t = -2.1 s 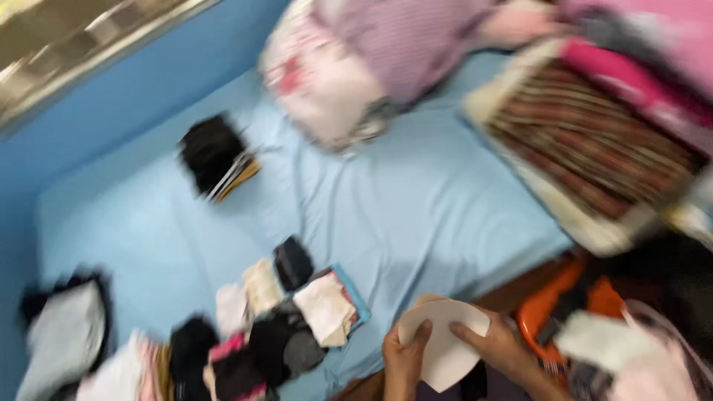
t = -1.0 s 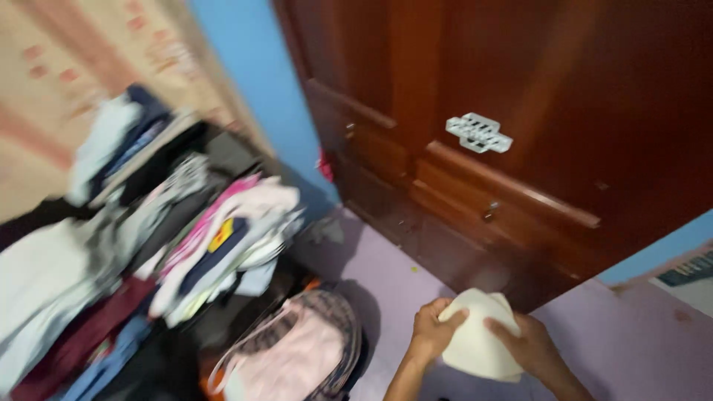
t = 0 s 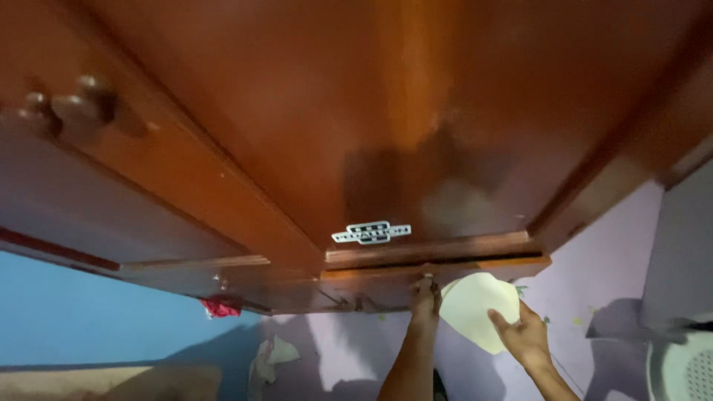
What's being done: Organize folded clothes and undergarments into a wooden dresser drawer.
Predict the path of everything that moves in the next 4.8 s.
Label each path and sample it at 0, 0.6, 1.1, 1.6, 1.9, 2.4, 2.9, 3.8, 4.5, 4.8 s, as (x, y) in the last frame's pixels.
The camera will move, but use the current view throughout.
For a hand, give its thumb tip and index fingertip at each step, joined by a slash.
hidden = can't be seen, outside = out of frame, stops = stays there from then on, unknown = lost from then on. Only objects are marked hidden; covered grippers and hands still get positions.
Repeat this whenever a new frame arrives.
cream bra pads: (480, 310) (473, 360) (467, 395) (472, 377) (436, 383) (386, 366) (367, 371) hidden hidden hidden
wooden drawer: (435, 268) (433, 311) (442, 337) stops
left hand: (431, 276)/(436, 282) (436, 367)/(439, 377) outside outside outside/(408, 379) (364, 355)/(366, 345) (353, 389)/(340, 362) unknown
right hand: (491, 313)/(500, 297) (490, 367)/(496, 345) outside/(487, 380) (486, 393)/(491, 369) (453, 390)/(454, 378) (397, 372)/(387, 341) (386, 366)/(389, 356) outside outside outside

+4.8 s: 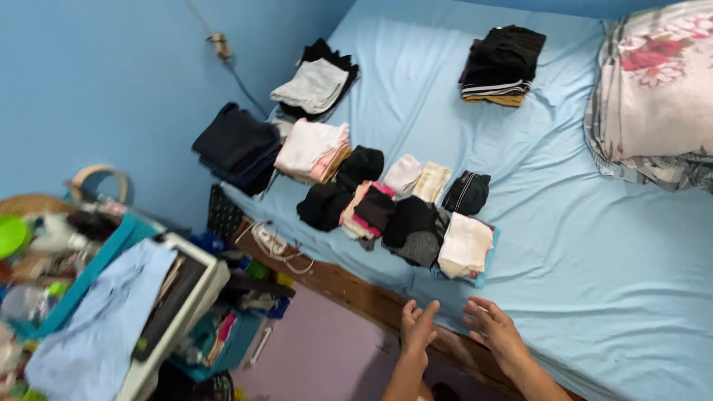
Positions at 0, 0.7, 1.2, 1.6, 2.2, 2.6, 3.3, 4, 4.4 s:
white-topped stack of folded underwear: (467, 246) (467, 238) (472, 246) (481, 250) (438, 254) (377, 368) outside outside outside
left hand: (437, 305)/(416, 301) (453, 259)/(446, 248) (469, 258)/(462, 243) (473, 258)/(468, 249) (434, 239)/(417, 219) (350, 384)/(320, 379) outside outside outside
right hand: (473, 306)/(468, 302) (462, 250)/(491, 240) (482, 247)/(496, 259) (481, 261)/(478, 266) (456, 271)/(453, 254) (377, 335)/(371, 327) outside outside outside

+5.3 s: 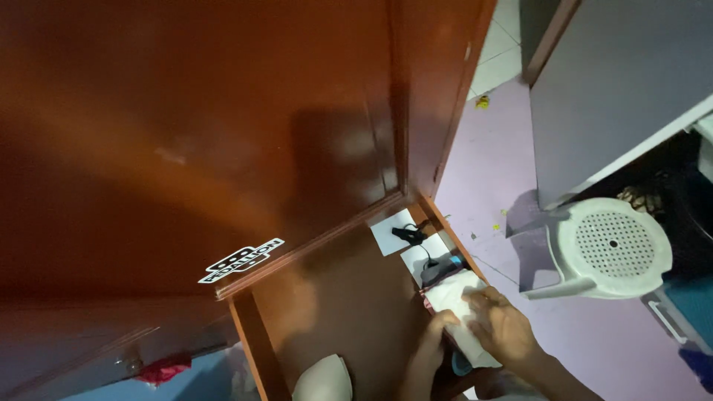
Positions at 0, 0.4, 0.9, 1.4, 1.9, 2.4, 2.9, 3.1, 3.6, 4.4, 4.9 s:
white-topped stack of folded underwear: (462, 312) (461, 305) (471, 315) (471, 315) (469, 311) (494, 342) stops
left hand: (453, 317)/(459, 316) (422, 282)/(422, 291) (438, 258)/(433, 257) (419, 240)/(408, 230) (463, 317)/(450, 282) (562, 384)/(567, 359) outside outside outside outside outside
right hand: (470, 322)/(467, 294) (468, 336)/(460, 297) (455, 302)/(452, 286) (446, 273)/(434, 249) (485, 346)/(487, 321) outside/(612, 382) outside outside outside outside outside

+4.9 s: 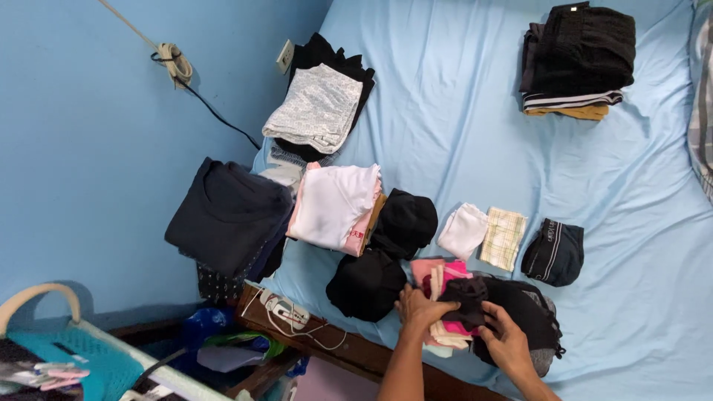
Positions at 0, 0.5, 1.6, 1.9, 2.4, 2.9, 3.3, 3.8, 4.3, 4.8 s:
black and pink stack of folded underwear: (451, 303) (424, 353) outside outside outside outside outside outside outside outside
left hand: (458, 307)/(420, 294) (423, 366)/(408, 337) outside outside outside outside outside outside outside outside
right hand: (480, 328)/(483, 303) (482, 332)/(474, 316) outside outside outside outside outside outside outside outside

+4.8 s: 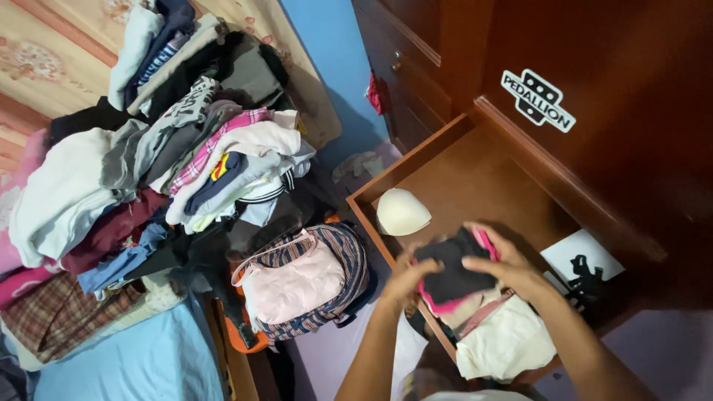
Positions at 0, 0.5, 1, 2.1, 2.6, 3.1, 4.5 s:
white-topped stack of folded underwear: (504, 340) (504, 340) (504, 340) (509, 332) (514, 346) (511, 352) (426, 233)
black and pink stack of folded underwear: (457, 270) (435, 227) (433, 217) (424, 242) (424, 242) (424, 242) hidden
left hand: (439, 267)/(436, 248) (422, 252)/(426, 232) (406, 222)/(413, 217) (485, 358)/(477, 318) (484, 364)/(487, 344) (502, 359)/(493, 329) (432, 259)/(421, 235)
right hand: (465, 266)/(464, 227) (446, 217)/(443, 201) (444, 213)/(445, 188) (517, 342)/(511, 309) (535, 355)/(529, 334) (526, 355)/(513, 323) (439, 243)/(435, 214)

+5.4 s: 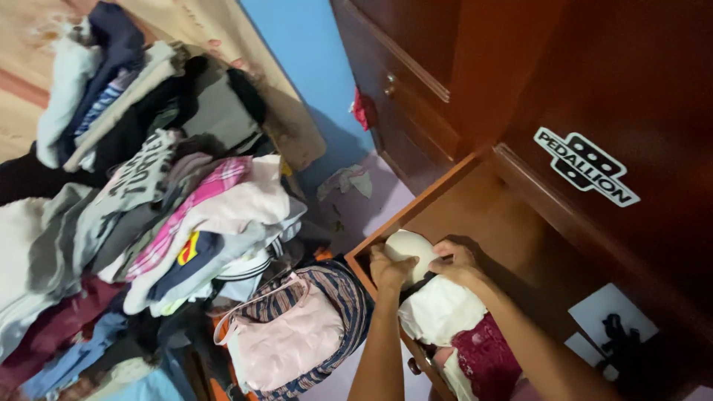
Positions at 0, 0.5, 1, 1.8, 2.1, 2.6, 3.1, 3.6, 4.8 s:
cream bra pads: (409, 254) (416, 249) (589, 343) (595, 350) (606, 366) hidden hidden hidden hidden
left hand: (418, 258)/(387, 245) (437, 253)/(415, 235) (576, 336)/(570, 323) (563, 378)/(566, 362) outside/(497, 384) outside outside outside outside
right hand: (432, 268)/(436, 251) (444, 258)/(444, 253) (584, 369)/(599, 352) (583, 355)/(601, 316) (515, 381)/(516, 345) outside outside outside outside

